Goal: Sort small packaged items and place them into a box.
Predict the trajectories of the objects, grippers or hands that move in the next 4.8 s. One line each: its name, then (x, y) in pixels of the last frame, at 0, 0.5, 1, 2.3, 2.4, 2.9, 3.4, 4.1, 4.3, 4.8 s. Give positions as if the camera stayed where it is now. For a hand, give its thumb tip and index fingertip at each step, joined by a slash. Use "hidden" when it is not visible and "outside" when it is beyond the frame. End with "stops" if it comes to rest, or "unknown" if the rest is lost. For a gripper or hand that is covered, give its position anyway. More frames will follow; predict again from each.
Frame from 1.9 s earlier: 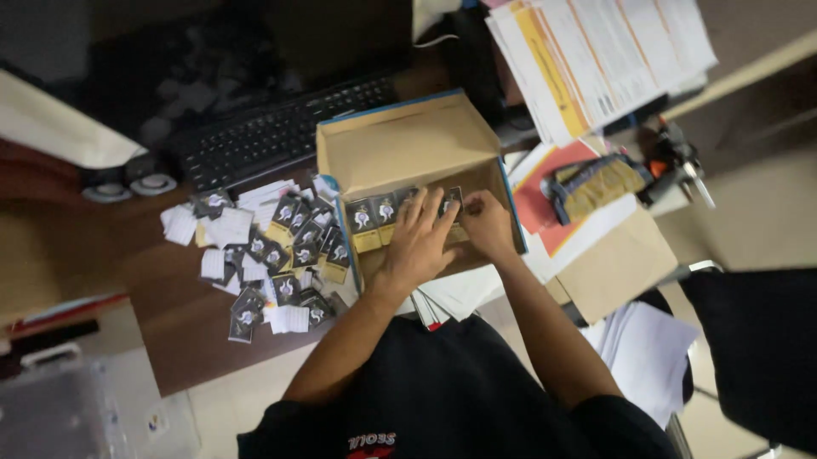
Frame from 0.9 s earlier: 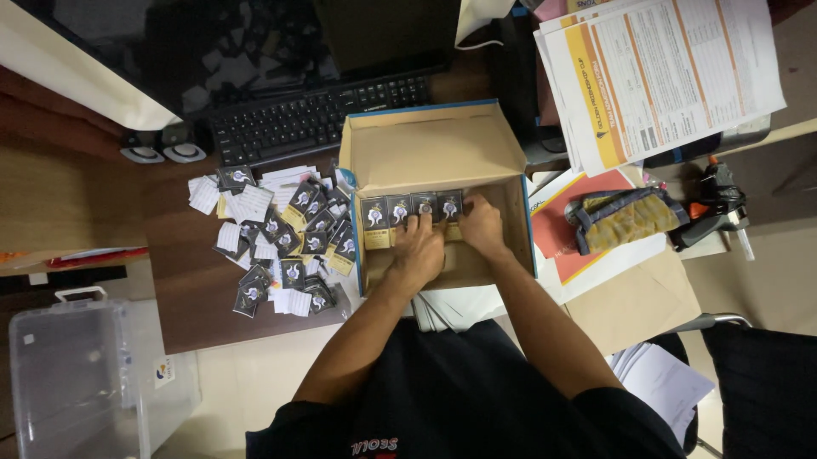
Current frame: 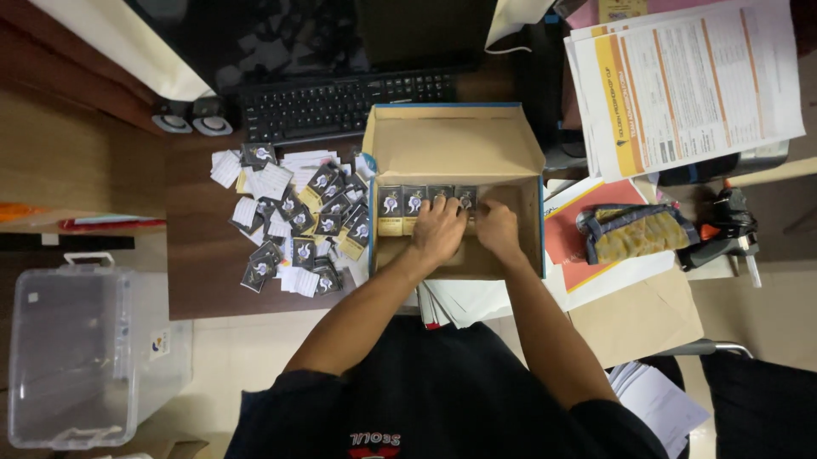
black and yellow card packet: hidden hidden hidden (426, 207) (447, 209) (464, 210) (461, 209) (461, 208) (463, 210) (453, 207)
left hand: (460, 222)/(459, 216) (349, 218)/(345, 219) (320, 192)/(311, 176) (416, 239)/(416, 198) (438, 242)/(447, 201) (450, 229)/(463, 204) (452, 222)/(460, 206) (453, 222)/(461, 203) (455, 231)/(465, 204) (376, 220)/(375, 212)
right hand: (478, 212)/(479, 204) (395, 271)/(389, 265) (302, 260)/(302, 255) (442, 207)/(447, 202) (461, 207)/(464, 203) (477, 204)/(479, 200) (472, 204)/(477, 197) (478, 204)/(477, 197) (477, 200)/(480, 196) (390, 212)/(385, 202)

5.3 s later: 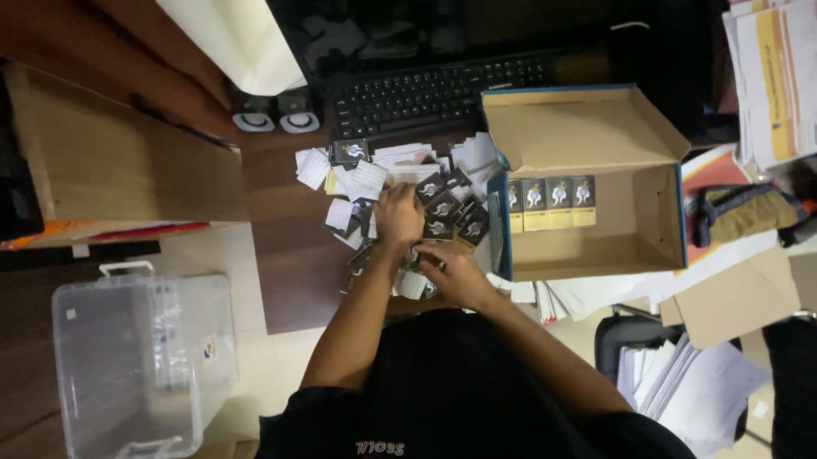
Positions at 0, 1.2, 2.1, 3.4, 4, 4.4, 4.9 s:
black and yellow card packet: hidden (494, 202) (589, 202) (598, 202) (583, 202) stops
left hand: (418, 200)/(414, 182) (483, 207)/(479, 197) (589, 230)/(597, 194) (588, 220)/(593, 199) (531, 233)/(544, 217) (439, 254)/(444, 233) (388, 254)/(396, 222)
right hand: (423, 266)/(418, 248) (510, 215)/(514, 203) (591, 205)/(595, 198) (605, 207)/(606, 197) (576, 276)/(571, 265) (488, 284)/(484, 273) (443, 289)/(440, 280)

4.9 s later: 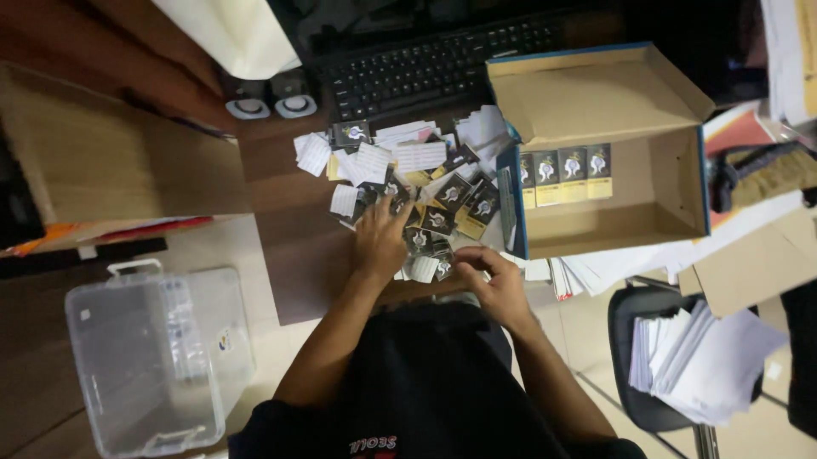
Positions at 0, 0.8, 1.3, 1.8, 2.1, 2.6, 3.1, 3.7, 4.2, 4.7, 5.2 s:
black and yellow card packet: hidden (409, 232) (421, 251) (448, 282) (425, 279) (334, 270) (323, 260) stops
left hand: (401, 234)/(409, 201) (413, 231)/(408, 205) (438, 292)/(426, 246) (456, 312)/(451, 279) (413, 282)/(396, 253) (320, 271)/(318, 259) (315, 284)/(314, 265) (350, 259)/(352, 254) (449, 223)/(452, 203) (445, 208)/(444, 200) (409, 218)/(406, 202)
right hand: (460, 267)/(457, 258) (417, 259)/(426, 234) (441, 255)/(433, 252) (461, 279)/(457, 280) (440, 279)/(438, 280) (346, 272)/(352, 268) (338, 272)/(344, 259) (399, 264)/(398, 253) (484, 272)/(483, 265) (468, 264)/(464, 257) (447, 266)/(444, 257)

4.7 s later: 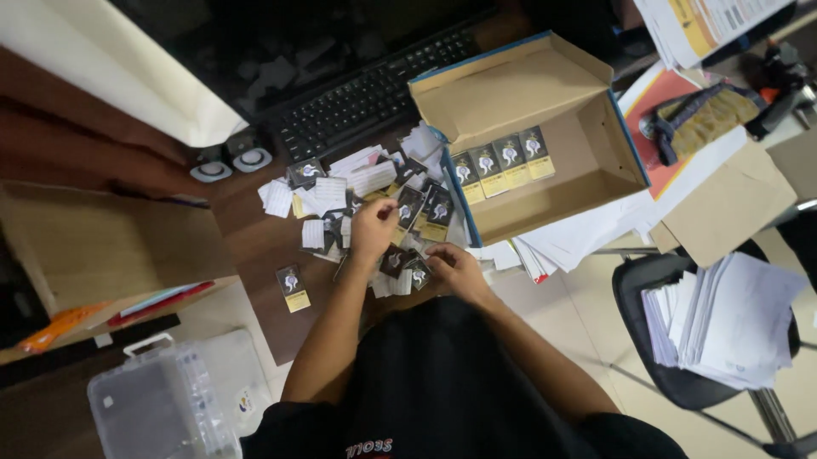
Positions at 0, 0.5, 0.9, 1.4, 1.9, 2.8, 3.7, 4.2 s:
black and yellow card packet: hidden hidden hidden (344, 234) (326, 277) (299, 278) stops
left hand: (395, 210)/(393, 204) (369, 229)/(362, 214) (376, 220)/(368, 211) (317, 228)/(300, 215) (307, 274)/(303, 267) (278, 286)/(271, 274) (293, 288)/(275, 264) (291, 296)/(289, 275)
right hand: (431, 259)/(427, 254) (410, 265)/(407, 257) (412, 259)/(409, 251) (378, 247)/(376, 234) (336, 271)/(335, 269) (325, 277)/(331, 270) (308, 285)/(318, 273) (308, 283)/(310, 271)

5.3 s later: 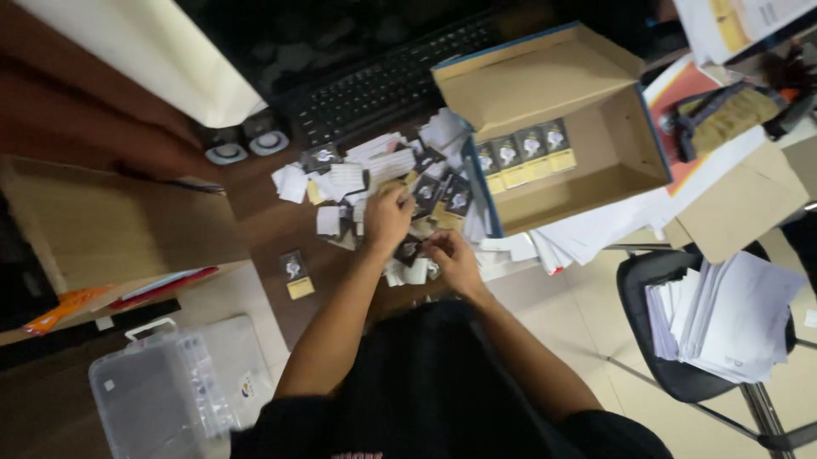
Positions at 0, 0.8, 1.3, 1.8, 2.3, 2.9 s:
black and yellow card packet: hidden (405, 195) (349, 258) (353, 250) (350, 278) (297, 275)
small bunch of black and yellow card packets: hidden (410, 192) (357, 254) (385, 234) stops
left hand: (414, 197)/(407, 195) (392, 186)/(383, 172) (341, 250)/(328, 237) (341, 240)/(338, 231) (337, 262)/(335, 254) (280, 260)/(276, 253)
right hand: (432, 248)/(433, 240) (430, 237)/(422, 240) (364, 254)/(361, 252) (386, 240)/(389, 235) (358, 273)/(361, 259) (319, 282)/(323, 265)

